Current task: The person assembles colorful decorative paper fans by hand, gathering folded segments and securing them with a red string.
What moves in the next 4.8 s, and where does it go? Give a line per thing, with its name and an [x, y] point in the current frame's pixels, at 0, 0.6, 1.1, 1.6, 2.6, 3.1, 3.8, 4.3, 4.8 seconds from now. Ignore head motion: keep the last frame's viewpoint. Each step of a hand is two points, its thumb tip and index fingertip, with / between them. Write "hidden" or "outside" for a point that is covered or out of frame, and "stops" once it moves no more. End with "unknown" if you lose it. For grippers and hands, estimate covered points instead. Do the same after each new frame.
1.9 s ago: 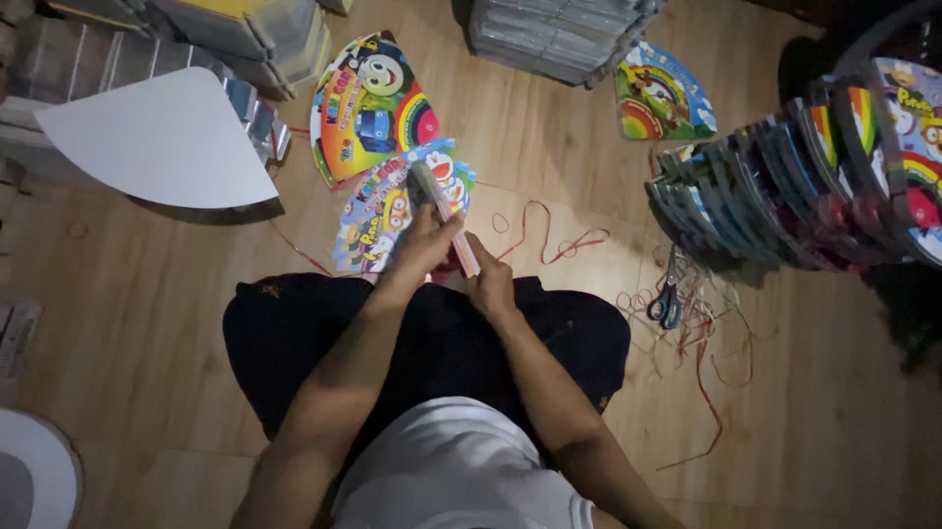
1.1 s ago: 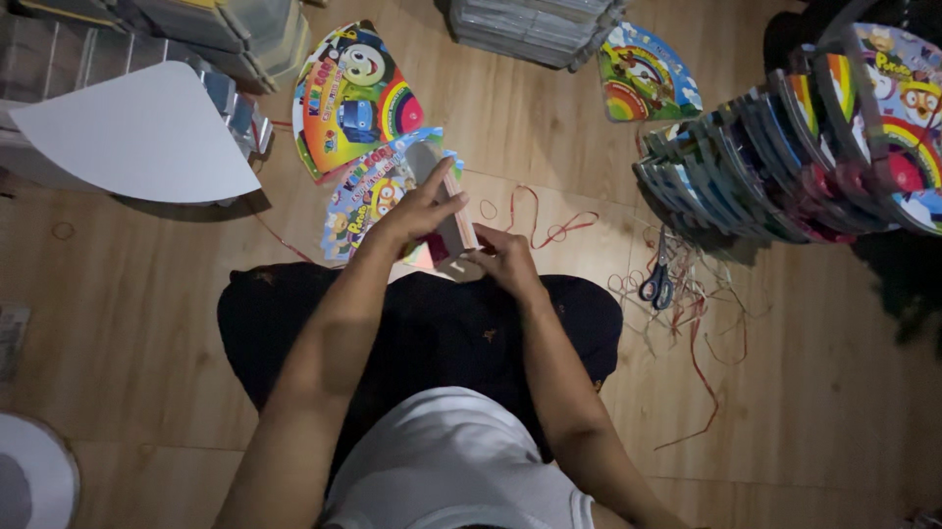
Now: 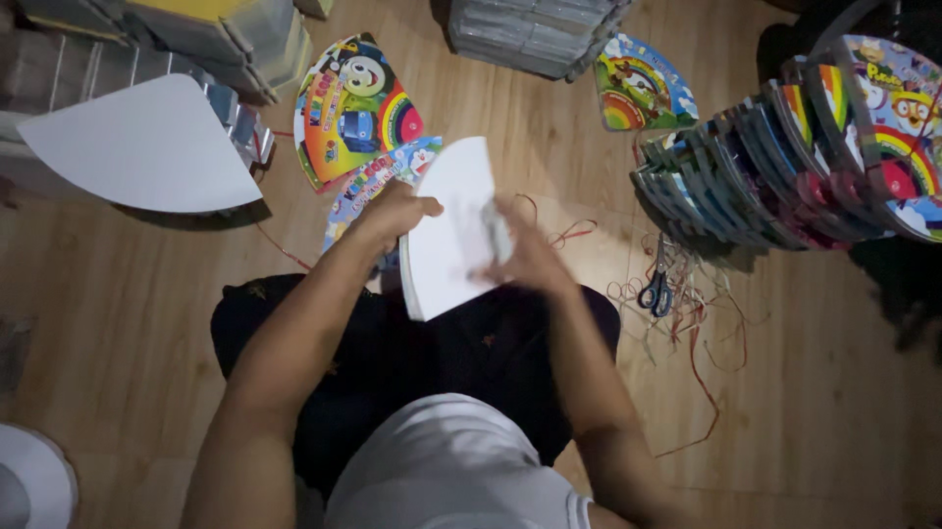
thick stack of cartoon fan sheets: [452, 228] [426, 210] [429, 203] [436, 202] [443, 199] stops
left hand: [437, 210]/[428, 213] [458, 211]/[445, 178] [446, 207]/[439, 167] [453, 208]/[440, 165] [459, 216]/[454, 168] stops
right hand: [480, 271]/[500, 201] [432, 266]/[442, 220] [443, 260]/[447, 221] [458, 224]/[452, 221] [462, 236]/[464, 218] [464, 238]/[465, 223] [473, 230]/[468, 217] [468, 232]/[466, 220] [466, 235]/[467, 221]

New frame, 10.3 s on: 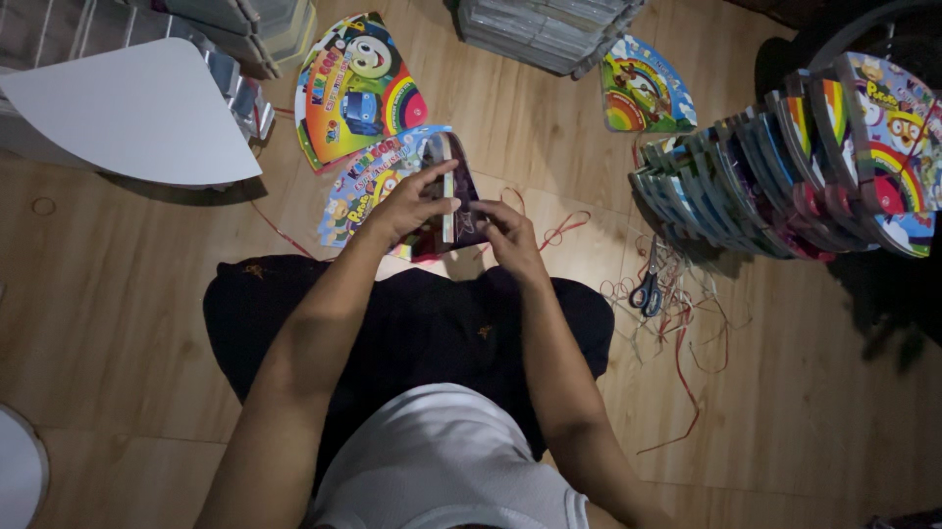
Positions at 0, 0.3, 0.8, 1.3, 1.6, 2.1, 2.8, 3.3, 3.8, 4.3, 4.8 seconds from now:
right hand: [477, 225]/[471, 208] [466, 229]/[466, 211] [462, 235]/[467, 213] [462, 236]/[464, 216] [469, 231]/[466, 218] [463, 236]/[468, 217] stops

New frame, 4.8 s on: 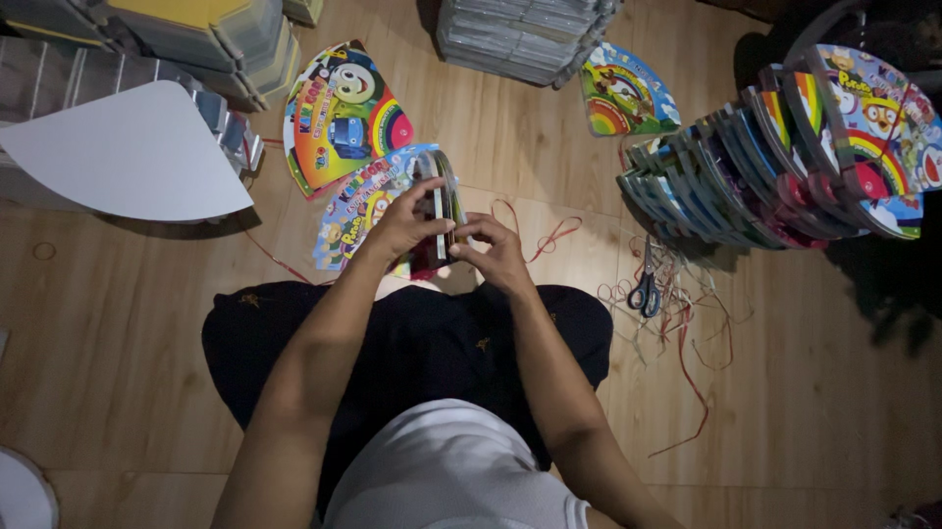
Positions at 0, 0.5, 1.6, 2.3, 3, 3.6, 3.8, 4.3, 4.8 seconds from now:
right hand: [453, 250]/[456, 235] [466, 240]/[464, 230] [477, 242]/[461, 223] [451, 256]/[458, 229] [452, 256]/[457, 230] [461, 244]/[457, 231] [471, 239]/[463, 223] [453, 252]/[457, 227] [460, 244]/[458, 230]

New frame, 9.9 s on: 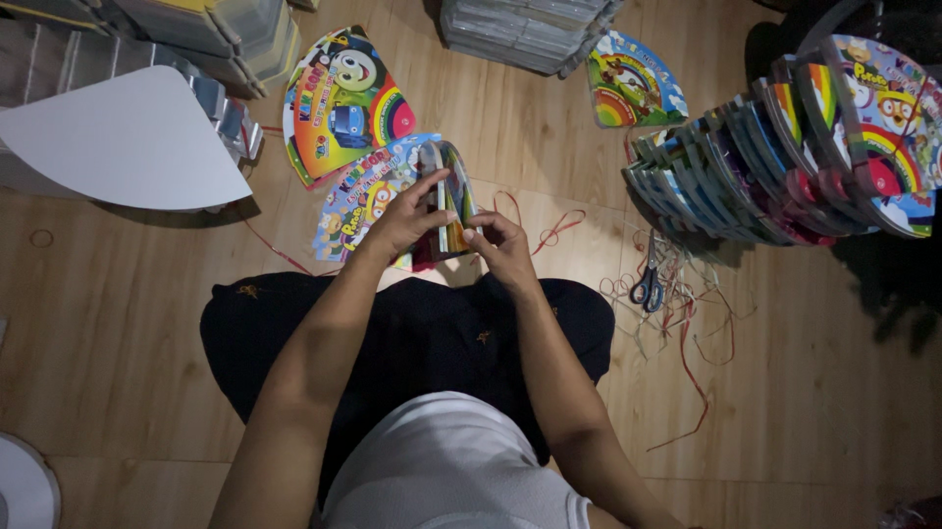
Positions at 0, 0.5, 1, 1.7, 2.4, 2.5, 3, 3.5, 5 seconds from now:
thick stack of cartoon fan sheets: [447, 198] [446, 199] [440, 196] [528, 171] [534, 178] stops
loose pile of blue cartoon fan sheets: [375, 198] [375, 198] [375, 198] [375, 198] [397, 199] [399, 198] [393, 193] [365, 100] [336, 80]
left hand: [455, 217]/[450, 172] [450, 218]/[447, 173] [452, 212]/[446, 171] [427, 203]/[409, 188] [360, 226]/[320, 205] [364, 222]/[320, 195] [362, 216]/[330, 204] [282, 159]/[270, 144] [341, 163]/[289, 131]
right hand: [467, 234]/[468, 225] [464, 234]/[465, 224] [434, 258]/[453, 208] [572, 219]/[571, 211] [435, 226]/[449, 229] [430, 225]/[440, 237] [427, 209]/[424, 204] [422, 130]/[419, 125] [379, 104]/[382, 108]

